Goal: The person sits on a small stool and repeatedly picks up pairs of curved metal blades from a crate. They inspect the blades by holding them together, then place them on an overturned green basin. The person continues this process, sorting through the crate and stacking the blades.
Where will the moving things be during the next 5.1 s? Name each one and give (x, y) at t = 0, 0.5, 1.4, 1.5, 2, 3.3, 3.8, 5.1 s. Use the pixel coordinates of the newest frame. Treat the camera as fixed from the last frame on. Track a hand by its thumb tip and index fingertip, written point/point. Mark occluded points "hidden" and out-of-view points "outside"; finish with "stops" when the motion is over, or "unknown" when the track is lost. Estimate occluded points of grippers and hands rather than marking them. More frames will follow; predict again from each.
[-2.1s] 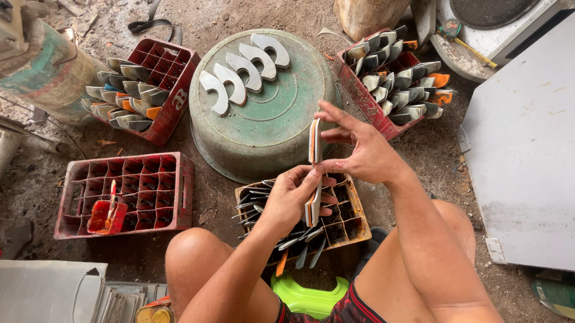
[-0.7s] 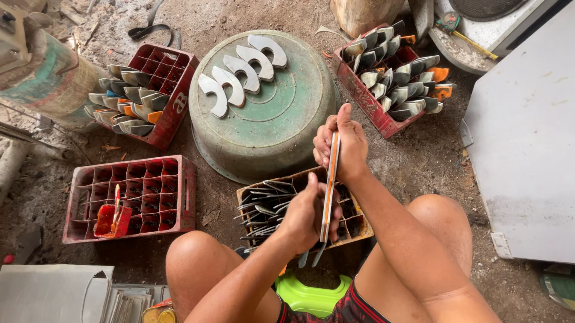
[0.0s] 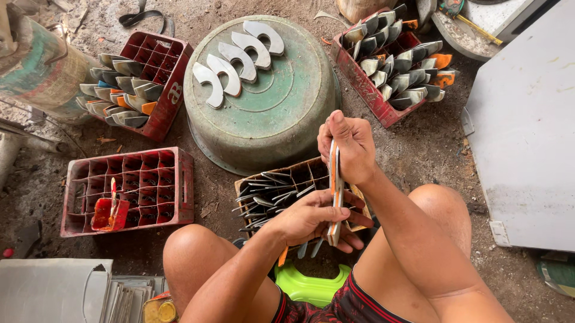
grey and orange curved blade stack: (336, 190) (330, 194) (331, 182) (326, 172) (316, 164) (276, 132) (218, 139) (202, 78)
left hand: (346, 210)/(362, 204) (344, 198)/(350, 203) (321, 175)/(330, 200) (305, 164)/(324, 187) (287, 157)/(317, 181) (279, 186)/(269, 147) (223, 171)/(217, 149) (244, 173)/(237, 161)
right hand: (339, 115)/(330, 148) (316, 127)/(323, 155) (345, 118)/(330, 149) (341, 111)/(321, 139) (349, 94)/(327, 129) (284, 155)/(289, 148) (240, 145)/(240, 132) (204, 86)/(216, 82)

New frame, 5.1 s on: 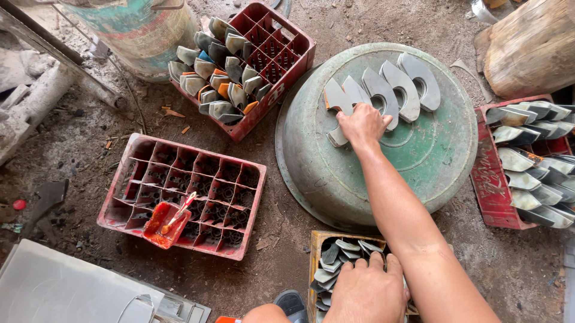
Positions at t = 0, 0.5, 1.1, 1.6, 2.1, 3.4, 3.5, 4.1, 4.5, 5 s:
grey and orange curved blade stack: (338, 101) (339, 101) (352, 124) stops
left hand: (404, 295)/(385, 261) (404, 304)/(385, 258) (402, 307)/(387, 272) (422, 317)/(431, 301) outside/(426, 318) (405, 322)/outside (404, 322)/outside (406, 322)/(400, 322) outside (410, 315)/(400, 306)
right hand: (339, 115)/(353, 115) (336, 118)/(353, 118) (421, 156)/(427, 159) (454, 305)/(455, 308) (419, 308)/(418, 300) (418, 303)/(413, 296) (418, 304)/(412, 297) (415, 305)/(408, 299) (411, 307)/(403, 297) (473, 312)/(471, 304)

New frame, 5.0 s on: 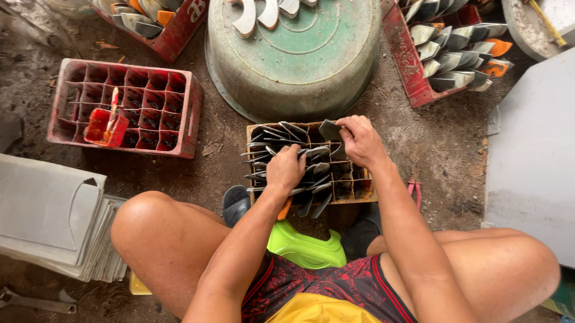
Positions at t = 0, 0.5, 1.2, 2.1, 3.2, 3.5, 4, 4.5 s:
grey curved blade stack: (332, 131) (370, 130) (334, 121) (368, 106) (370, 113) (371, 127) (378, 124) (381, 117)
left hand: (305, 157)/(299, 153) (313, 130)/(307, 135) (297, 65)/(315, 83) (364, 124)/(361, 103) (367, 126)/(363, 107) (371, 139)/(369, 122) (375, 146)/(373, 144) (374, 145)/(371, 141)
right hand: (341, 130)/(338, 123) (378, 116)/(374, 109) (329, 134)/(335, 91) (376, 107)/(372, 68) (371, 122)/(394, 46) (372, 121)/(390, 60) (379, 124)/(401, 55) (407, 101)/(406, 50)

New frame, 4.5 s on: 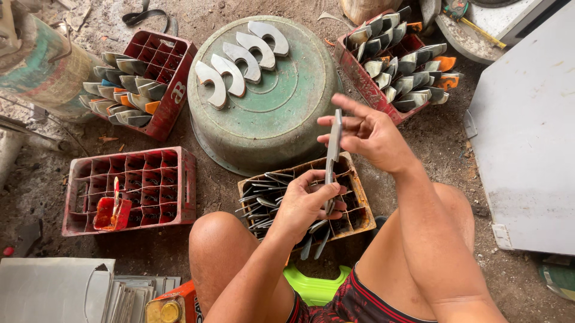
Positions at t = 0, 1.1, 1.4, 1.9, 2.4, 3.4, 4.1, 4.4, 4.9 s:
grey curved blade stack: (332, 160) (335, 185) (289, 176) (239, 176) (246, 173) (294, 162) (300, 163) (303, 171) (309, 179)
pale worn curved blade: hidden hidden hidden hidden hidden (330, 156) (304, 149) (306, 166) hidden
left hand: (335, 184)/(336, 180) (324, 173)/(335, 201) (283, 164)/(307, 174) (197, 164)/(266, 150) (204, 161)/(275, 149) (295, 168)/(297, 155) (306, 168)/(299, 150) (303, 169)/(312, 160) (312, 185)/(321, 176)
right hand: (343, 145)/(334, 102) (352, 104)/(340, 146) (314, 122)/(309, 140) (314, 189)/(311, 189) (308, 194)/(307, 188) (334, 124)/(316, 118) (303, 152)/(296, 132) (298, 149)/(300, 133) (309, 180)/(298, 122)

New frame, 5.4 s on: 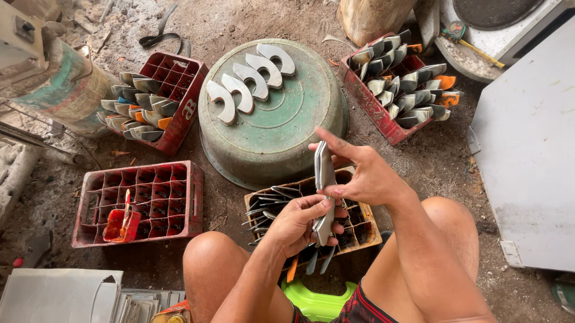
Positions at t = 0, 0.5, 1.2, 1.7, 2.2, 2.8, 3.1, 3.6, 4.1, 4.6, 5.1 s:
grey curved blade stack: (324, 190) (333, 195) (331, 181) (326, 185) (316, 176) (322, 182) (297, 159) (299, 148) (248, 91) stops
left hand: (327, 201)/(338, 199) (333, 203)/(343, 208) (331, 193)/(330, 192) (311, 181)/(327, 200) (297, 176)/(318, 189) (296, 181)/(320, 201) (286, 183)/(294, 183) (278, 195)/(261, 162) (277, 208)/(263, 195) (284, 206)/(271, 185) (283, 204)/(269, 185)
right hand: (326, 192)/(315, 136) (330, 191)/(320, 141) (331, 173)/(319, 149) (356, 124)/(324, 157) (348, 121)/(323, 151) (350, 116)/(333, 156) (309, 139)/(313, 147) (278, 157)/(281, 149) (237, 94)/(246, 89) (229, 89)/(237, 82) (229, 91)/(236, 81)

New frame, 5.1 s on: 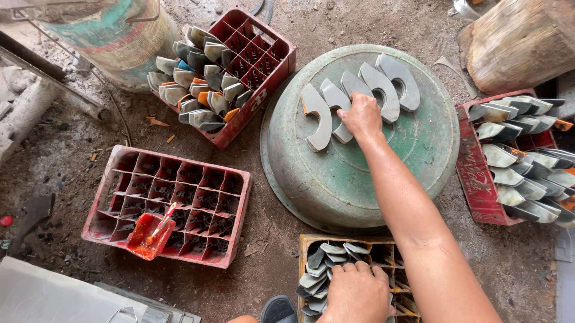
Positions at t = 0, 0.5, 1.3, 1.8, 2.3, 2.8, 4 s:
grey curved blade stack: (339, 103) (337, 121) stops
left hand: (392, 317)/(368, 271) (394, 312)/(372, 276) outside outside outside outside outside
right hand: (340, 113)/(352, 103) (357, 110)/(370, 99) (457, 315)/(454, 307) outside outside outside outside

